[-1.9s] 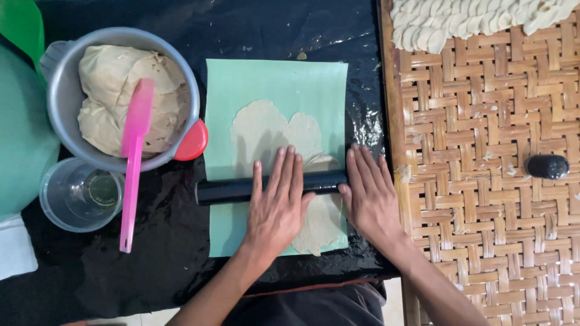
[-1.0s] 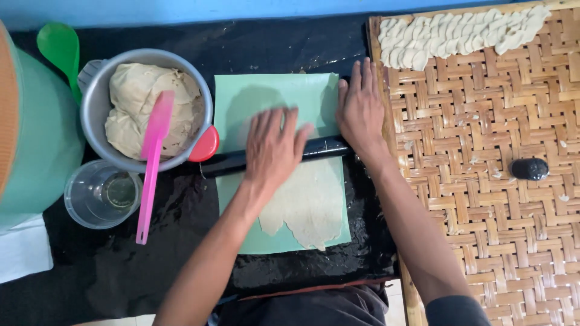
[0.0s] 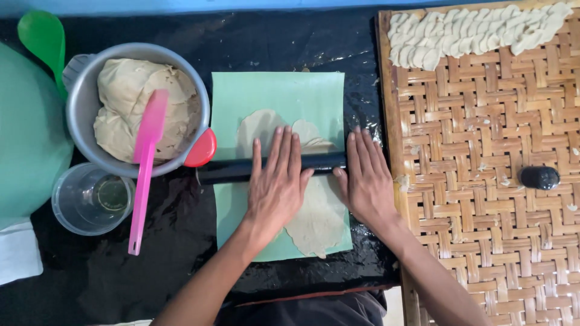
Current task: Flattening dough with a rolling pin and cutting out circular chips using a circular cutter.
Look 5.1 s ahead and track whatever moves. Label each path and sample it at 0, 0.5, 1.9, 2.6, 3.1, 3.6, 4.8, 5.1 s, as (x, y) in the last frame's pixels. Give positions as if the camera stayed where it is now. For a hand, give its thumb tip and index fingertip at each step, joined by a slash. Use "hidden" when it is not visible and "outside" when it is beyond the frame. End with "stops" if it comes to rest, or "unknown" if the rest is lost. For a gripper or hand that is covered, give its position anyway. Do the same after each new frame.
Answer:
black rolling pin: (286, 168) (284, 136) (297, 164) (299, 120) (303, 118) (302, 122) (298, 158) (298, 188)
left hand: (309, 172)/(295, 136) (313, 97)/(285, 59) (303, 179)/(306, 152) (322, 85)/(300, 49) (308, 136)/(308, 103) (322, 140)/(307, 95) (311, 184)/(301, 142) (303, 209)/(302, 187)
right hand: (337, 167)/(354, 134) (338, 87)/(357, 57) (343, 178)/(355, 149) (351, 83)/(369, 60) (381, 51)/(376, 50) (349, 104)/(358, 79) (337, 193)/(355, 157) (359, 147)/(371, 125)

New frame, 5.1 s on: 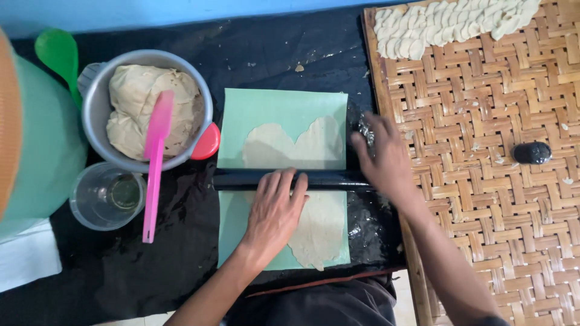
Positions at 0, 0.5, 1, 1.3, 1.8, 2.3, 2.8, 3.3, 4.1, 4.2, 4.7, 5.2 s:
black rolling pin: (299, 180) (297, 177) (230, 180) (230, 179) (231, 172) stops
light green sheet: (284, 178) (304, 158) (316, 144) (322, 140) (321, 132) stops
flattened dough: (298, 189) (316, 170) (327, 154) (334, 151) (332, 142) stops
pink spatula: (156, 158) (156, 158) (156, 158) (156, 158) (142, 157) (126, 149) (148, 137) (156, 144) (251, 227) (258, 230) (247, 240) (249, 247)
small lump of dough: hidden hidden hidden hidden hidden hidden hidden hidden (282, 176) (290, 181) (283, 190) (275, 184)
left hand: (304, 199)/(301, 176) (304, 199)/(291, 175) (247, 185)/(224, 172) (239, 197)/(211, 175) (153, 159)/(136, 151) (139, 139)/(140, 145) (167, 118)/(164, 126) (174, 125)/(172, 125) (253, 234)/(252, 211) (260, 237)/(258, 210) (252, 250)/(259, 207) (255, 262)/(266, 206)
right hand: (355, 136)/(365, 115) (365, 87)/(370, 81) (375, 69)/(378, 56) (379, 67)/(388, 46) (223, 128)/(232, 91) (203, 129)/(217, 89) (202, 131)/(217, 89) (208, 133)/(223, 93) (318, 234)/(320, 224) (320, 229)/(322, 221) (317, 219)/(324, 216) (318, 218)/(324, 216)

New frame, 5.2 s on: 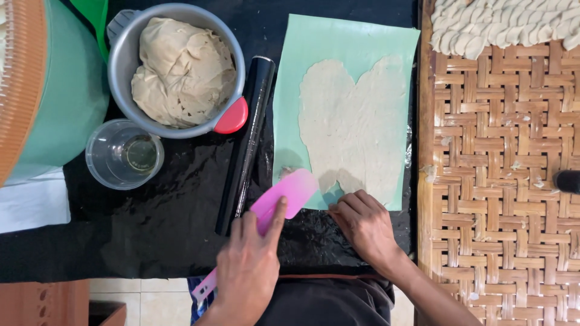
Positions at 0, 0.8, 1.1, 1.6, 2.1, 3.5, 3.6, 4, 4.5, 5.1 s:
black rolling pin: (246, 146) (246, 146) (246, 146) (250, 151) (292, 186) (303, 154) (304, 174) (310, 185) (311, 165) (320, 198)
pink spatula: (256, 231) (141, 138) (150, 119) (170, 125) stops
left hand: (261, 247)/(280, 192) (145, 134)/(144, 110) (160, 102)/(160, 94) (257, 185)/(233, 165) (261, 203)/(270, 174) (284, 173)/(282, 141) (286, 189)/(286, 158) (303, 196)/(287, 157) (296, 153)/(276, 119) (286, 215)/(296, 189)
right hand: (331, 211)/(338, 210) (335, 215)/(338, 211) (336, 215)/(339, 211) (335, 214)/(338, 209) (335, 200)/(337, 181) (336, 121)/(345, 96) (336, 152)/(345, 124) (335, 165)/(343, 130) (333, 121)/(348, 89) (347, 218)/(351, 194)

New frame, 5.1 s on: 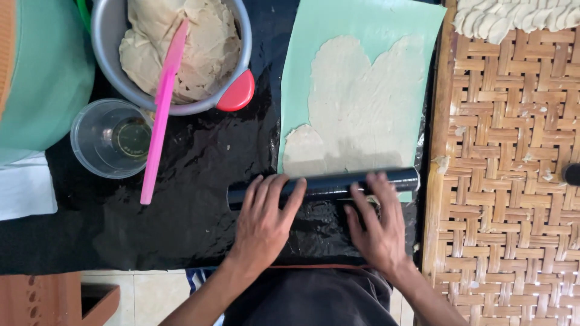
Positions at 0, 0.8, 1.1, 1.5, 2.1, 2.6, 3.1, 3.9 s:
black rolling pin: (324, 188) (324, 200) (322, 183) (320, 168) (324, 169) (323, 129) (325, 142) (329, 152)
light green sheet: (357, 95) (347, 121) (351, 133) stops
flattened dough: (364, 110) (355, 131) stops
left hand: (287, 204)/(299, 178) (288, 220)/(300, 189) (312, 188)/(288, 150) (311, 159)/(284, 116) (314, 172)/(288, 134) (315, 82)/(282, 40) (301, 161)/(303, 128) (317, 161)/(296, 122)
right hand: (349, 207)/(355, 184) (346, 208)/(354, 178) (333, 174)/(349, 135) (333, 139)/(350, 98) (329, 160)/(343, 122) (339, 57)/(359, 14) (338, 59)/(347, 31) (340, 143)/(353, 104)

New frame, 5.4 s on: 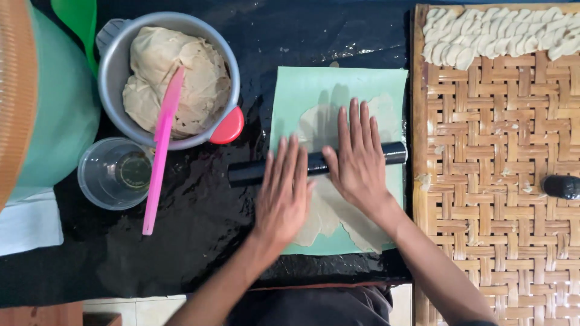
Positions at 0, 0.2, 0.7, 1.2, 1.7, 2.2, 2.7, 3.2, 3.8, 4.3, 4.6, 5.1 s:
black rolling pin: (317, 164) (320, 173) (315, 122) (319, 152) (311, 114) (309, 92) (296, 148) (276, 119) (236, 141) stops
light green sheet: (337, 161) (337, 161) (337, 161) (337, 161) (337, 161) (337, 161) (337, 161) (337, 161) (341, 164) (344, 169) (345, 167) (344, 172)
small black round cutter: (563, 187) (563, 187) (563, 187) (563, 187) (563, 187) (563, 187) (563, 187) (563, 187) (563, 187) (563, 187) (563, 190) (393, 156)
left hand: (313, 183)/(301, 147) (316, 202)/(304, 166) (320, 102)/(293, 62) (313, 182)/(300, 147) (316, 120)/(299, 87) (308, 118)/(291, 85) (291, 164)/(280, 145) (267, 151)/(245, 121) (240, 176)/(209, 158) (285, 134)/(267, 111) (293, 103)/(279, 82) (281, 107)/(281, 107)
right hand: (327, 145)/(347, 106) (340, 173)/(357, 135) (340, 82)/(355, 45) (339, 157)/(359, 119) (332, 63)/(347, 25) (437, 51)/(416, 35) (317, 138)/(320, 101) (290, 51)/(305, 14) (392, 73)/(391, 70) (500, 115)/(532, 98) (549, 191)/outside (382, 155)/(402, 144)

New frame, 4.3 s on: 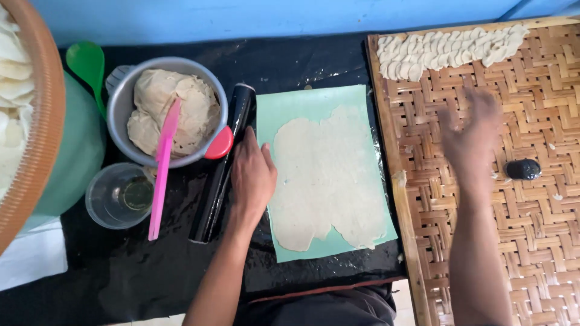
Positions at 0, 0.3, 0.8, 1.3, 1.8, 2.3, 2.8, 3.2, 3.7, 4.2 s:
small black round cutter: (523, 169) (520, 174) (363, 155) (285, 144) (284, 145) (309, 134) (300, 131) (310, 124) (327, 136) (326, 136)
left hand: (267, 147)/(249, 128) (271, 119)/(258, 103) (261, 124)/(261, 124) (259, 127)/(257, 111) stops
right hand: (445, 111)/(466, 94) (508, 176)/(539, 162) (354, 155)/(371, 145) (281, 157)/(288, 131) (277, 156)/(287, 141) (302, 146)/(316, 126) (293, 139)/(311, 129) (304, 134)/(319, 120) (318, 146)/(335, 128) (315, 143)/(335, 133)

